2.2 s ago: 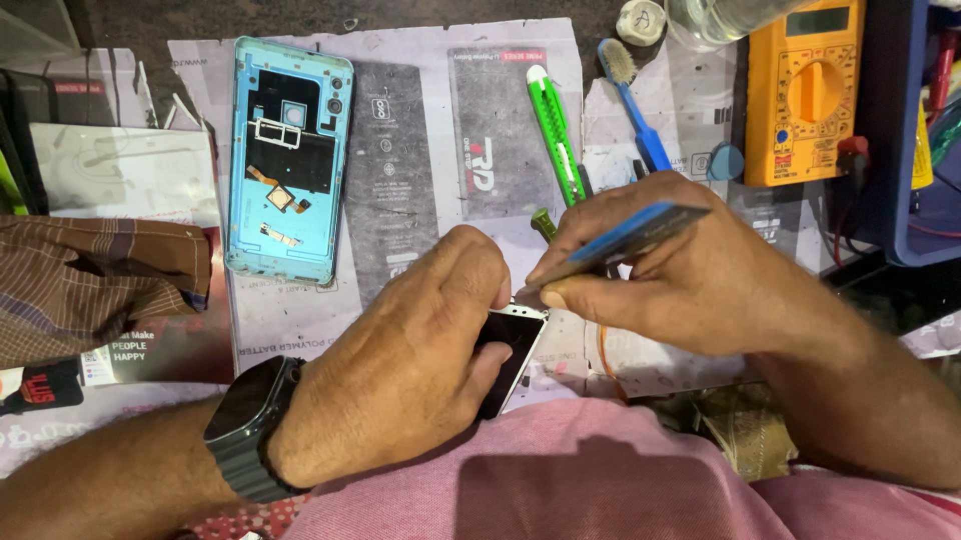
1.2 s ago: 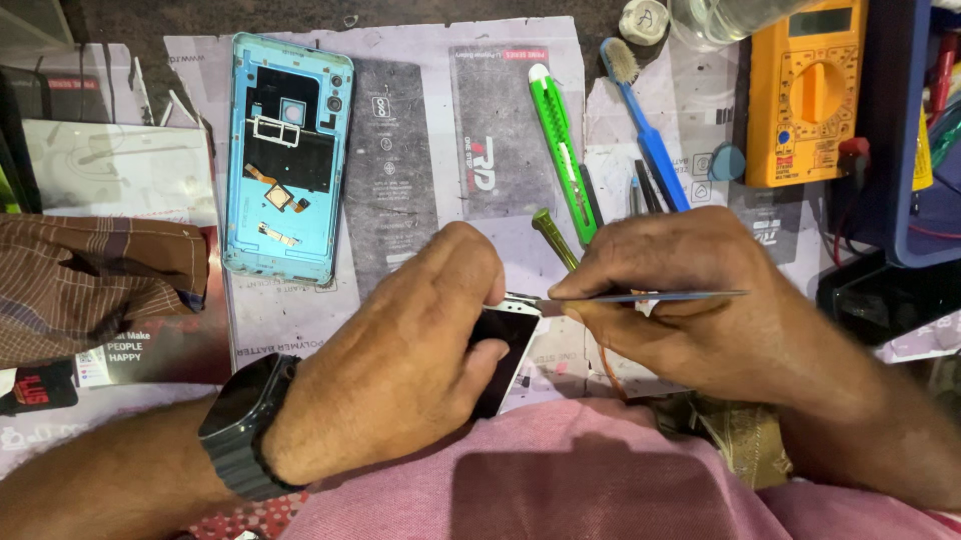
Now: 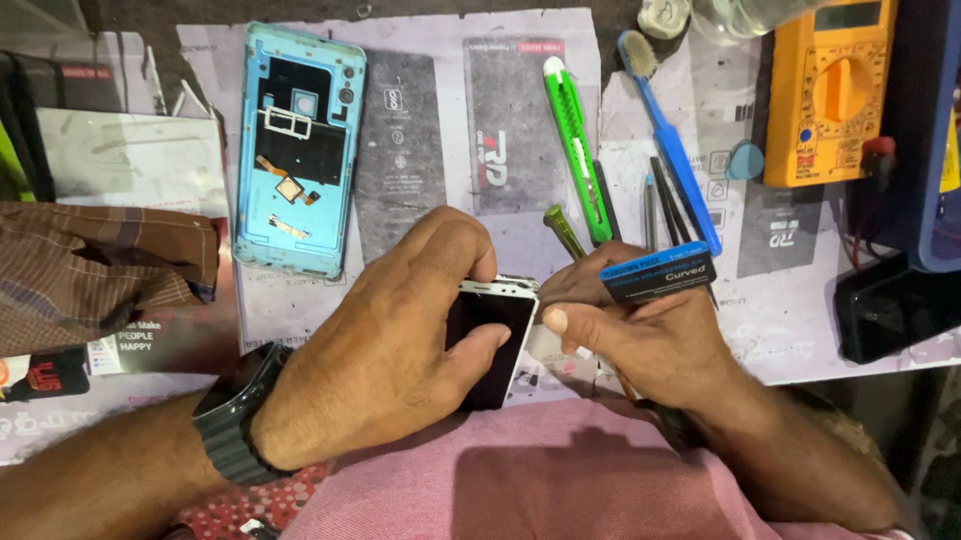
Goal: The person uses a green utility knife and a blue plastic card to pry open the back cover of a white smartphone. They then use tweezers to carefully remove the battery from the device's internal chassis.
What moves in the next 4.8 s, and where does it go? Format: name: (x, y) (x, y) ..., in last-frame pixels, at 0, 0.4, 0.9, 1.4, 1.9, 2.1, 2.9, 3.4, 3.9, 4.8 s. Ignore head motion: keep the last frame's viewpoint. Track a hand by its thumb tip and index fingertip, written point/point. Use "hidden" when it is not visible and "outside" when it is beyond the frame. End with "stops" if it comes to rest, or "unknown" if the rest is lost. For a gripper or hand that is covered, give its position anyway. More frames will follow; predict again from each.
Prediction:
white smartphone: (490, 342) (477, 338) (480, 343) (485, 349) (492, 346) (493, 346) (487, 337) (468, 328) (443, 312) (452, 298)
blue and black pry tool: (634, 280) (631, 275) (640, 287) (662, 284) (670, 329) (670, 340) (642, 250) (612, 229) (542, 228) (547, 416)
left hand: (492, 336)/(477, 274) (479, 348)/(464, 222) (482, 369)/(516, 303) (468, 339)/(534, 326) (464, 297)/(518, 322) (467, 321)/(526, 320) (474, 280)/(517, 295) (456, 252)/(519, 261) (411, 224)/(469, 245) (396, 186)/(474, 207)
right hand: (557, 319)/(559, 320) (552, 316)/(558, 316) (562, 326)/(567, 312) (597, 324)/(590, 290) (591, 361)/(591, 338) (591, 371)/(590, 349) (582, 284)/(591, 242) (557, 255)/(573, 207) (488, 243)/(519, 204) (587, 443)/(574, 360)

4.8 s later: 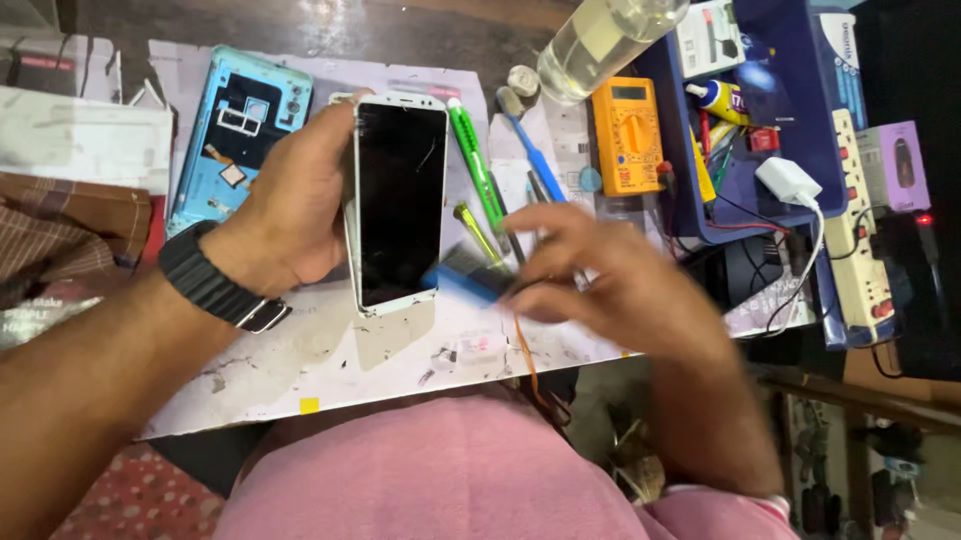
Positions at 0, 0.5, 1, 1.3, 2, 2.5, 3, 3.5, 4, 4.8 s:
white smartphone: (399, 201) (408, 180) (398, 187) (393, 189) (374, 187) (369, 183) (364, 184) (377, 185) (390, 198) (366, 190)
blue and black pry tool: (483, 282) (628, 240) hidden hidden hidden hidden hidden hidden (604, 208) (604, 208)
left hand: (363, 93)/(420, 120) (361, 59)/(448, 106) (346, 75)/(412, 103) (342, 74)/(409, 110) (351, 105)/(411, 133) (352, 122)/(409, 127) (335, 118)/(405, 124) (352, 116)/(417, 107) (331, 113)/(433, 122) (286, 103)/(408, 101)
right hand: (516, 302)/(501, 226) (610, 240)/(627, 206) (439, 178)/(442, 119) (441, 171)/(448, 147) (447, 185)/(455, 168) (451, 226)/(453, 199) (446, 251)/(451, 233) (454, 254)/(455, 235) (474, 269)/(472, 246) (464, 277)/(465, 257)

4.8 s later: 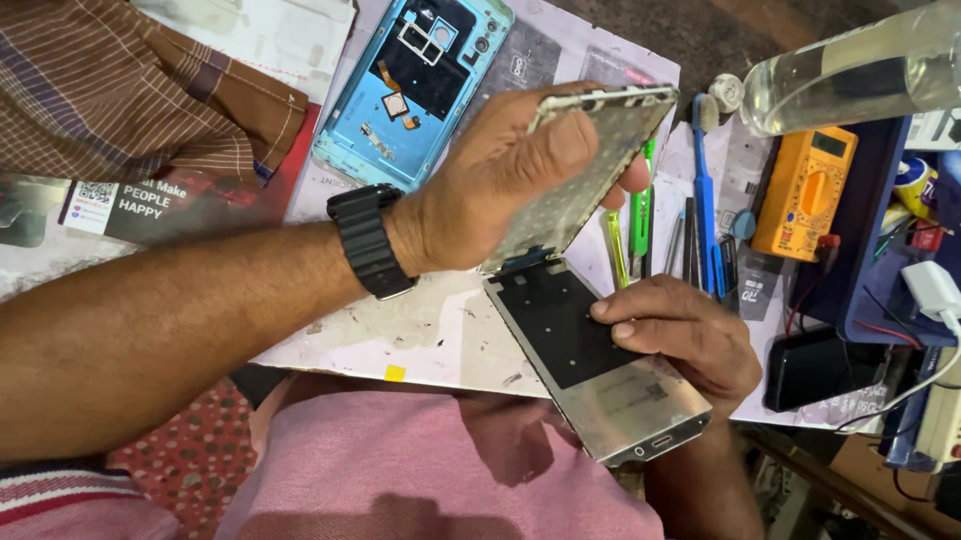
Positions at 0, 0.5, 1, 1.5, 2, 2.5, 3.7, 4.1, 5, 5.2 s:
white smartphone: (559, 233) (551, 240) (552, 244) (557, 242) (555, 238) (545, 243) (553, 179) (571, 215) (568, 204) (573, 200)
left hand: (569, 143)/(643, 145) (527, 64)/(629, 105) (538, 78)/(633, 121) (559, 133)/(636, 172) (577, 160)/(648, 160) (529, 90)/(629, 133) (542, 22)/(631, 105) (598, 75)/(677, 145) (585, 125)/(631, 165) (584, 98)/(636, 144)
right hand: (627, 358)/(624, 328) (633, 374)/(627, 344) (640, 370)/(631, 337) (624, 363)/(627, 336) (617, 375)/(625, 344) (613, 359)/(622, 333) (575, 253)/(578, 234) (578, 280)/(574, 283) (592, 273)/(620, 237) (567, 276)/(614, 234)

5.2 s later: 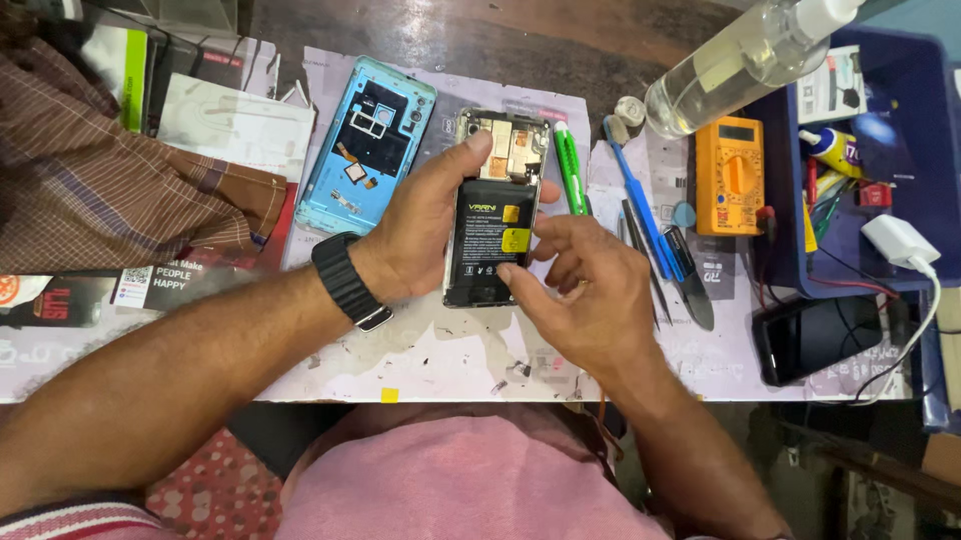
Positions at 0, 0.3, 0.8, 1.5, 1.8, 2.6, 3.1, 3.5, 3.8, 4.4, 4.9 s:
left hand: (474, 131)/(534, 157) (485, 148)/(544, 189) (469, 138)/(533, 181) (475, 146)/(536, 174) (467, 131)/(529, 157) (476, 147)/(536, 167) (479, 149)/(534, 172) (478, 149)/(535, 176) (486, 158)/(534, 183) (483, 153)/(531, 199) (482, 149)/(524, 192)
right hand: (508, 273)/(536, 230) (504, 256)/(531, 219) (519, 235)/(530, 218) (517, 243)/(534, 233) (502, 247)/(534, 223) (502, 248)/(530, 234) (516, 243)/(520, 229) (513, 241)/(532, 229) (514, 247)/(522, 245) (516, 248)/(524, 260) (523, 246)/(527, 265)

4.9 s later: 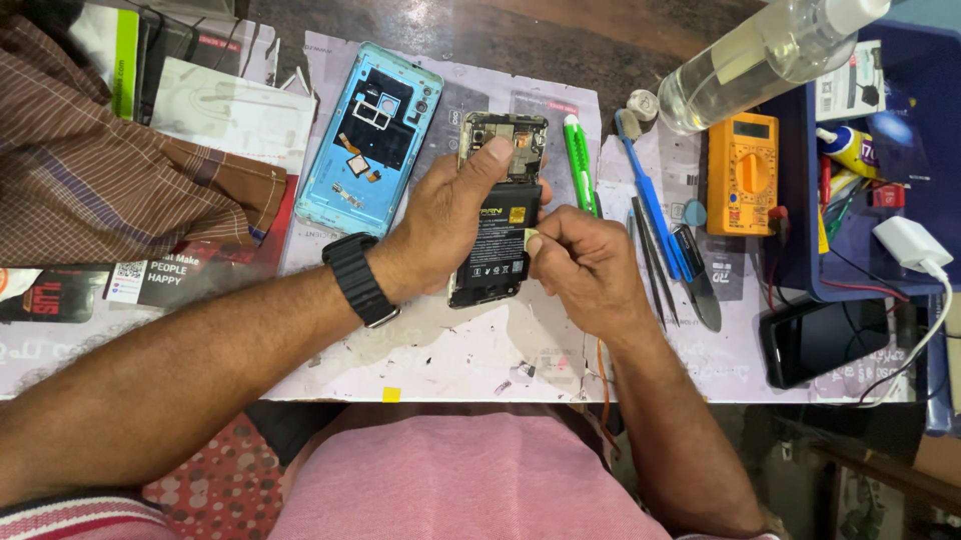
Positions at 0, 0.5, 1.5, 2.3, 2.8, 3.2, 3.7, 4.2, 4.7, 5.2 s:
white smartphone: (497, 208) (495, 209) (495, 209) (504, 214) (498, 198) (502, 183) (502, 183) (500, 194) stops
black phone battery: (499, 235) (500, 238) (505, 244) (509, 252) (500, 249) (498, 246) (501, 246) (494, 252) stops
left hand: (496, 143)/(536, 187) (518, 174)/(538, 174) (508, 157)/(536, 175) (488, 141)/(552, 180) (487, 184)/(538, 171) (481, 156)/(536, 170) (481, 150)/(536, 158) (476, 140)/(539, 169) stops
right hand: (533, 242)/(537, 262) (535, 239)/(538, 249) (522, 255)/(543, 231) (532, 264)/(552, 232) (524, 267)/(547, 230) (524, 268)/(547, 227) (541, 250)/(550, 229) (535, 261)/(543, 236) (532, 268)/(543, 243) (528, 269)/(541, 240)

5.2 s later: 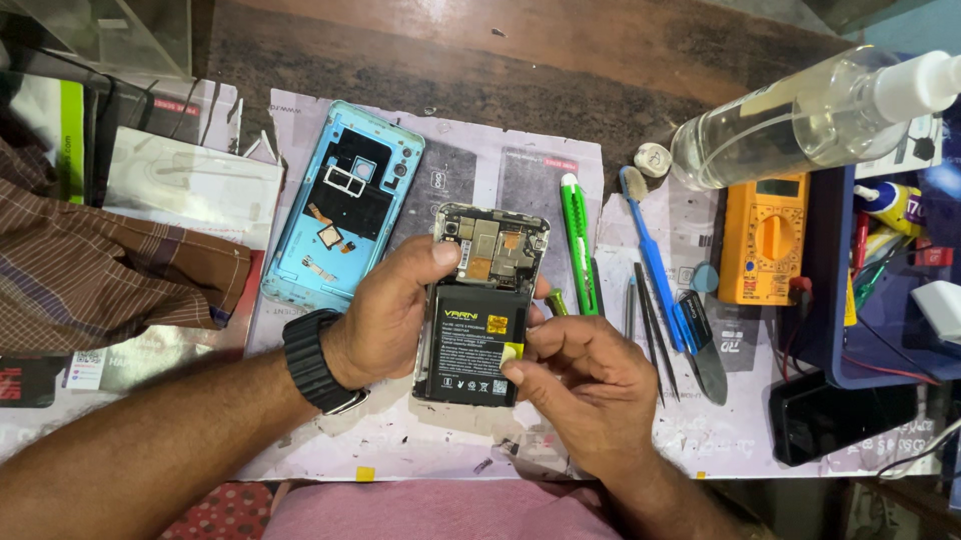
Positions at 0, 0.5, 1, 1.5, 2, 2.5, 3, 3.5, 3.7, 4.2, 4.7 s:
black phone battery: (476, 345) (476, 331) (474, 332) (475, 332) (472, 327) (477, 331) (476, 335) (476, 338) (478, 338) (487, 340) (510, 349)
left hand: (451, 244)/(526, 265) (453, 249)/(528, 267) (449, 245)/(524, 263) (451, 242)/(526, 265) (445, 240)/(522, 260) (460, 265)/(528, 252) (449, 257)/(523, 260) (444, 252)/(520, 253) (442, 252)/(521, 256) (446, 248)/(517, 250) (443, 244)/(513, 250)
right hand: (517, 370)/(531, 339) (513, 364)/(529, 334) (513, 368)/(529, 342) (512, 363)/(530, 333) (487, 376)/(530, 324) (507, 334)/(519, 337) (510, 345)/(521, 351) (511, 348)/(523, 355) (512, 346)/(524, 354) (530, 352)/(537, 334) (551, 338)/(541, 320)

